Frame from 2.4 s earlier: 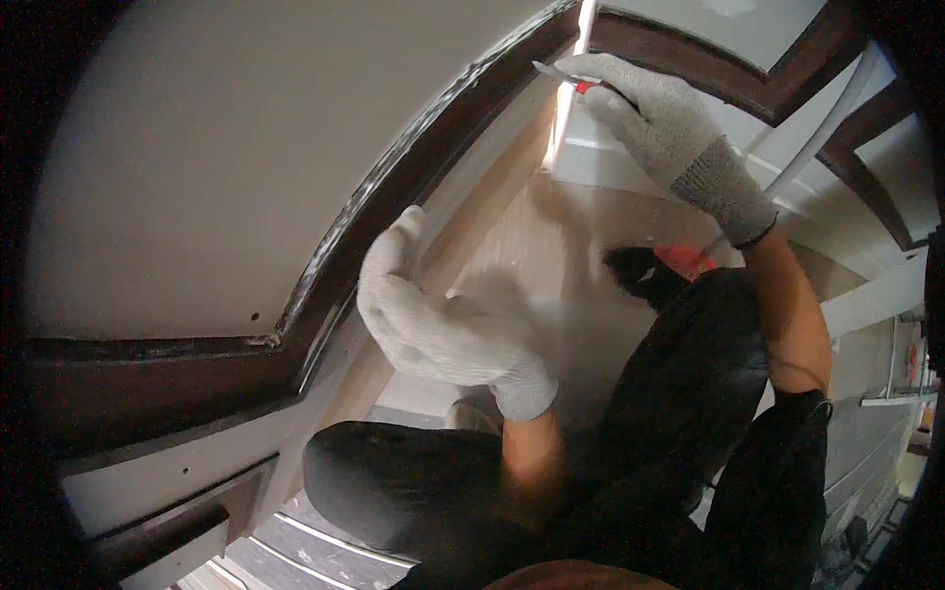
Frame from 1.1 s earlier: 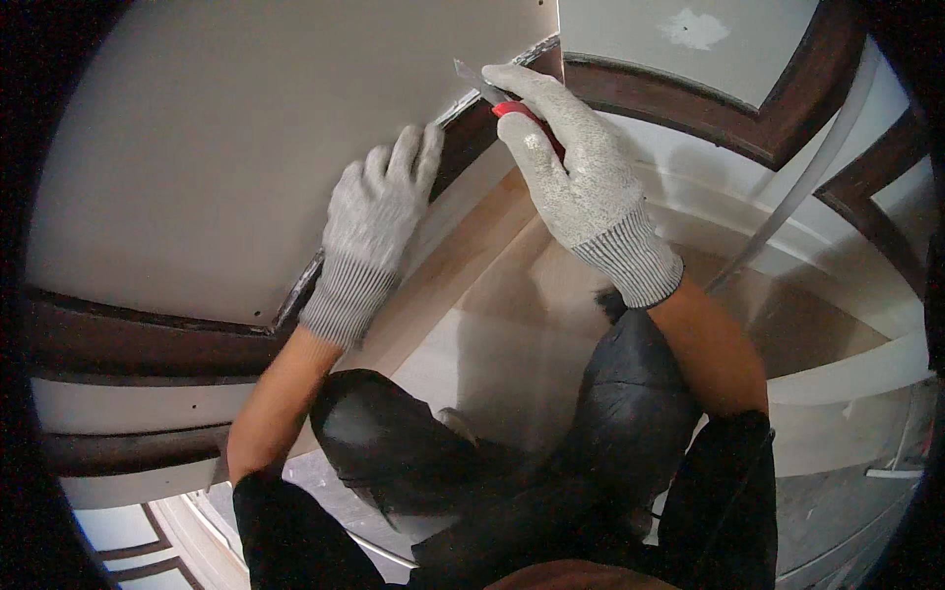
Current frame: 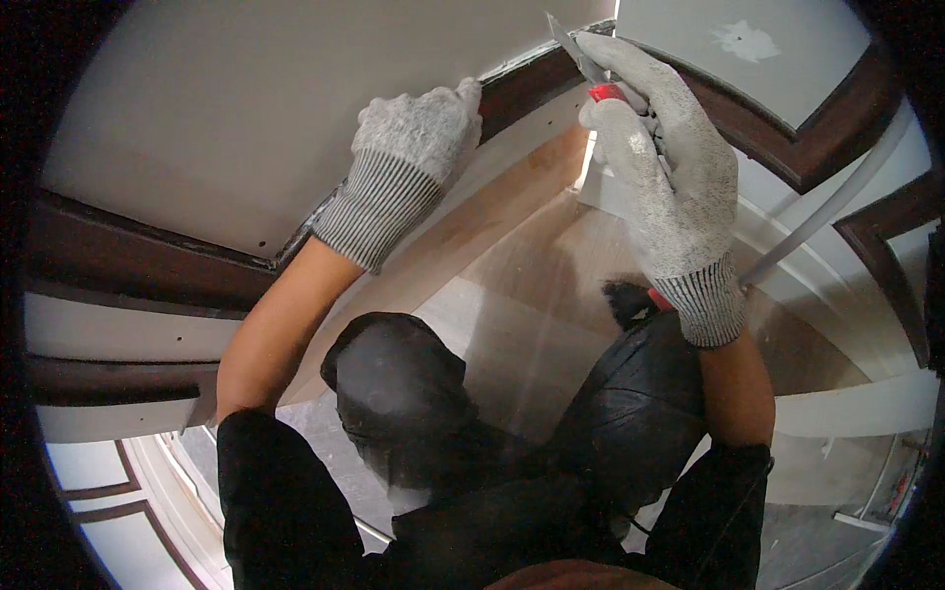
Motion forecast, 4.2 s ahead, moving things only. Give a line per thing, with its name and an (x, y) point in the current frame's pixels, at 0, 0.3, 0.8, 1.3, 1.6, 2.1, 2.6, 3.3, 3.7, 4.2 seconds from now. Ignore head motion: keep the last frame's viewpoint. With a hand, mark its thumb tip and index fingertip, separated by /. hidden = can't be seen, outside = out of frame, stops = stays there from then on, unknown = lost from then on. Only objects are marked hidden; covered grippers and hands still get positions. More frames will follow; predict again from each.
red utility knife: (605, 93) (616, 104) (589, 114) (610, 121) (589, 121) (599, 125) (561, 171) (462, 170) (449, 132) (441, 123)
left hand: (469, 124)/(460, 93) (339, 225)/(324, 202) (465, 170)/(487, 125) (342, 260)/(335, 204) (412, 226)/(410, 158) (341, 275)/(318, 221) (353, 250)/(348, 197) (348, 256)/(334, 196) (369, 246)/(354, 187) (368, 248)/(350, 193)
right hand: (606, 107)/(599, 46) (618, 114)/(611, 61) (594, 124)/(581, 69) (610, 130)/(600, 92) (585, 126)/(578, 83) (603, 137)/(579, 97) (560, 177)/(549, 143) (443, 188)/(430, 146) (428, 155)/(430, 117) (419, 146)/(423, 107)

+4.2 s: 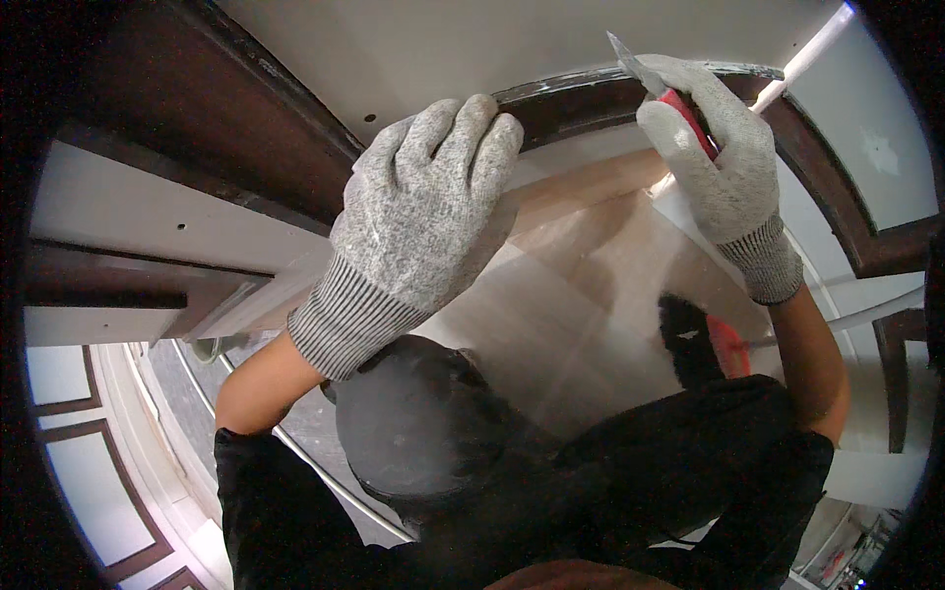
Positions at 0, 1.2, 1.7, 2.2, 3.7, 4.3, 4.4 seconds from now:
red utility knife: (673, 102) (662, 82) (691, 76) (791, 75) (833, 147) (802, 53) (799, 57)
left hand: (496, 198)/(509, 122) (373, 156)/(387, 94) (614, 86)/(651, 53) (716, 69)/(738, 54) (731, 91)/(754, 63) (723, 95)/(729, 58) (706, 93)/(708, 56)
right hand: (645, 114)/(647, 70) (641, 90)/(642, 42) (684, 73)/(685, 37) (784, 55)/(794, 54) (820, 136)/(824, 119) (770, 45)/(776, 34) (762, 43)/(771, 17)

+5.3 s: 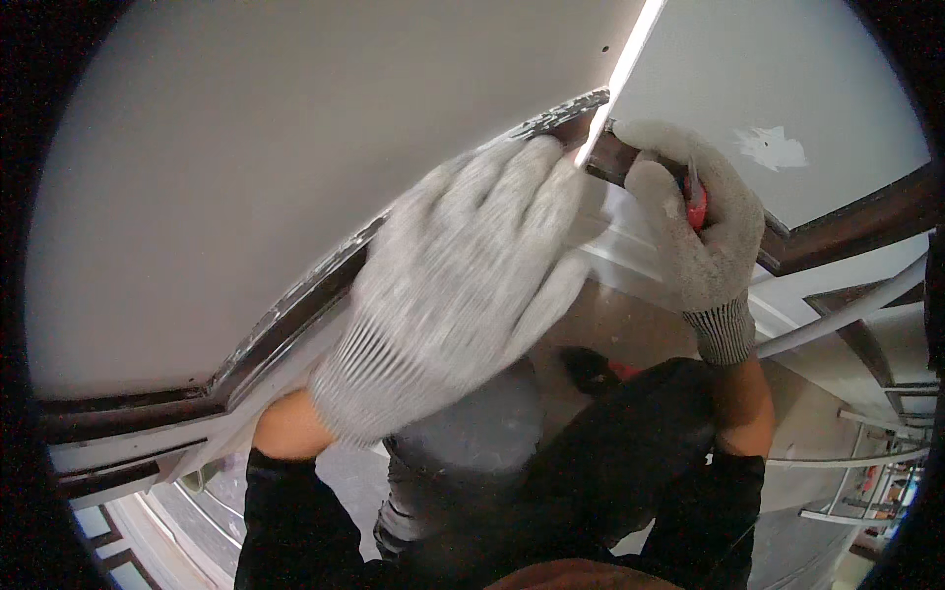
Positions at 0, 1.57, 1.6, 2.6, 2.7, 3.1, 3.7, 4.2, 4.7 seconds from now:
red utility knife: (695, 202) (599, 218) (601, 217) (474, 190) (463, 188) (475, 178) (547, 147) (475, 183) (513, 160)
left hand: (559, 268)/(557, 173) (449, 299)/(441, 224) (434, 306)/(423, 234) (408, 273)/(440, 241) (411, 272)/(441, 237) (417, 272)/(442, 230) (429, 275)/(450, 230) (431, 266)/(455, 225) (437, 266)/(454, 218)
right hand: (644, 192)/(637, 134) (563, 236)/(573, 169) (568, 236)/(575, 171) (468, 227)/(412, 192) (478, 230)/(423, 191) (485, 219)/(440, 184) (529, 173)/(480, 153) (493, 234)/(440, 190) (527, 192)/(471, 167)

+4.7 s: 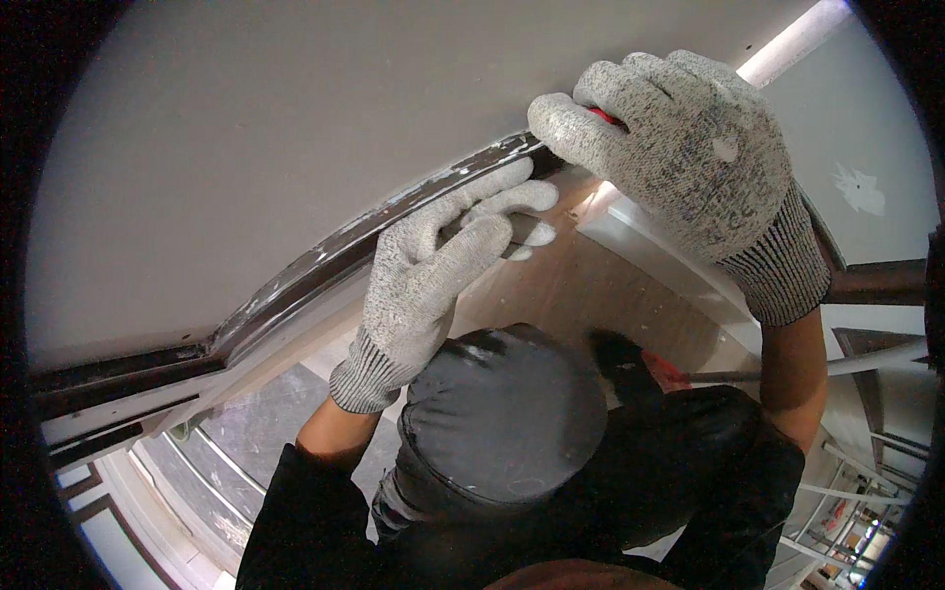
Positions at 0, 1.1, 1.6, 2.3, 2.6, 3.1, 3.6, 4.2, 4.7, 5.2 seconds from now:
red utility knife: (602, 115) (588, 160) (595, 260) (599, 255) (588, 265) (596, 253) (606, 259) (617, 122) (618, 119) (657, 106)
left hand: (500, 218)/(517, 168) (469, 160)/(545, 162) (460, 186)/(519, 169) (467, 190)/(524, 169) (465, 186)/(522, 170) (452, 185)/(505, 170) (458, 183)/(519, 165) (475, 175)/(542, 161) (481, 178)/(542, 160) (476, 168)/(538, 153)
right hand: (611, 154)/(552, 112) (621, 179)/(618, 158) (576, 244)/(573, 180) (579, 176)/(570, 199) (581, 177)/(568, 192) (572, 171)/(554, 176) (573, 216)/(561, 171) (616, 160)/(596, 110) (776, 174)/(755, 119) (779, 145)/(713, 66)

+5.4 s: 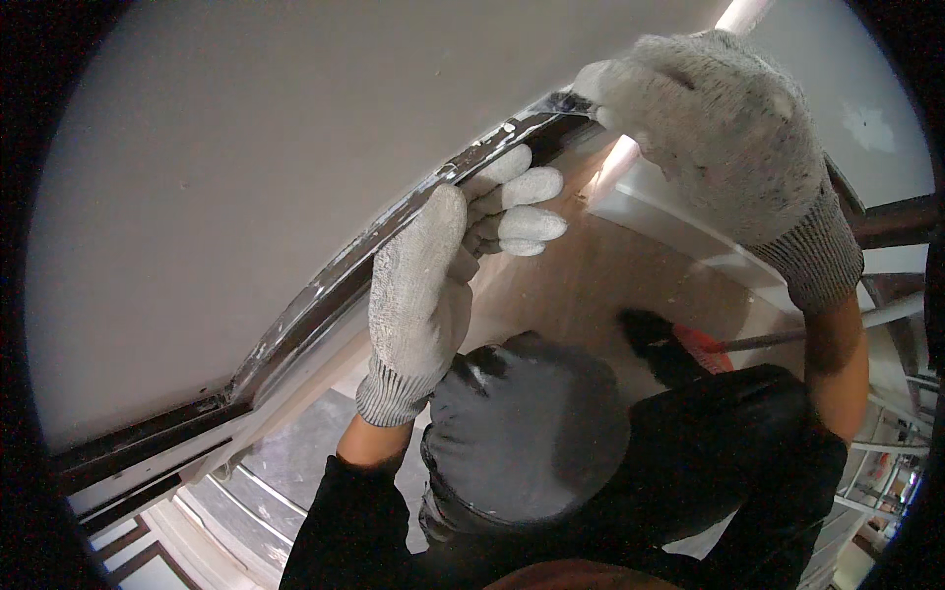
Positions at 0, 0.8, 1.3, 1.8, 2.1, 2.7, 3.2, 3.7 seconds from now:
red utility knife: (573, 103) (586, 222) (584, 199) (561, 251) (562, 231) (600, 211) (557, 242) (530, 242)
left hand: (440, 184)/(517, 153) (437, 200)/(499, 165) (460, 221)/(498, 178) (460, 256)/(474, 209) (467, 244)/(482, 183) (477, 249)/(494, 184) (487, 261)/(477, 202) (474, 250)/(489, 196)
right hand: (630, 129)/(607, 76) (582, 198)/(550, 141) (529, 197)/(499, 127) (510, 239)/(449, 177) (530, 226)/(486, 159) (545, 214)/(501, 137) (502, 245)/(451, 183) (550, 229)/(506, 180)

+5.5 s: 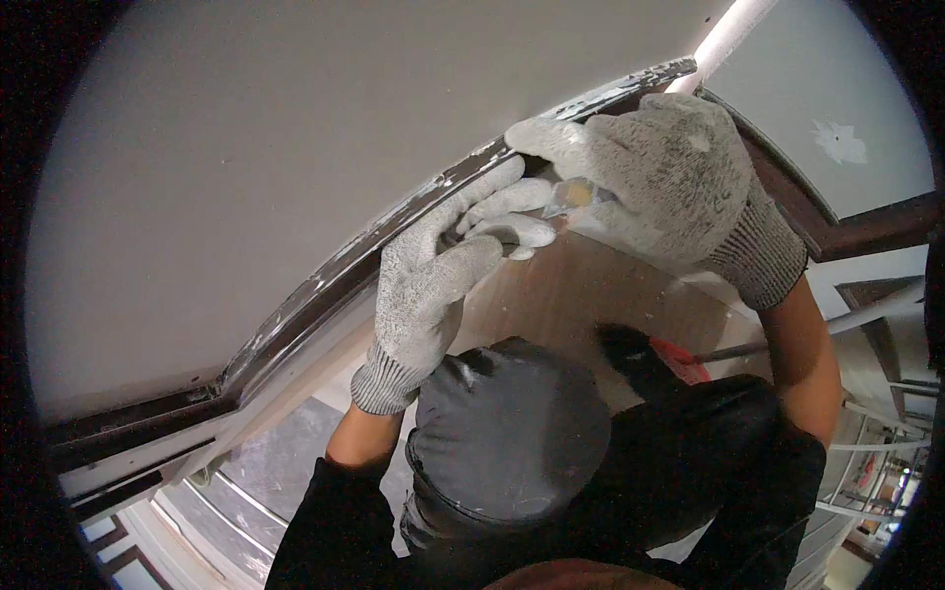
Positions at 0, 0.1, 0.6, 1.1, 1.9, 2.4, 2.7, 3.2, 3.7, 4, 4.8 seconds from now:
red utility knife: (579, 195) (584, 191) (539, 229) (590, 181) (601, 188) (594, 175) (624, 146) (622, 144) (640, 79) (638, 70) (622, 78)
left hand: (492, 247)/(503, 169) (492, 253)/(509, 168) (488, 236)/(488, 178) (500, 237)/(516, 163) (487, 239)/(501, 156) (466, 247)/(487, 160) (469, 245)/(487, 159) (428, 196)/(486, 158) (388, 175)/(480, 156) (390, 178)/(479, 160) (390, 189)/(483, 175)
right hand: (572, 203)/(543, 145) (585, 193)/(563, 134) (568, 215)/(524, 175) (580, 191)/(555, 123) (589, 195)/(553, 141) (580, 177)/(544, 109) (619, 147)/(589, 86) (641, 181)/(620, 131) (675, 106)/(662, 80) (648, 82)/(665, 74) (634, 103)/(655, 105)

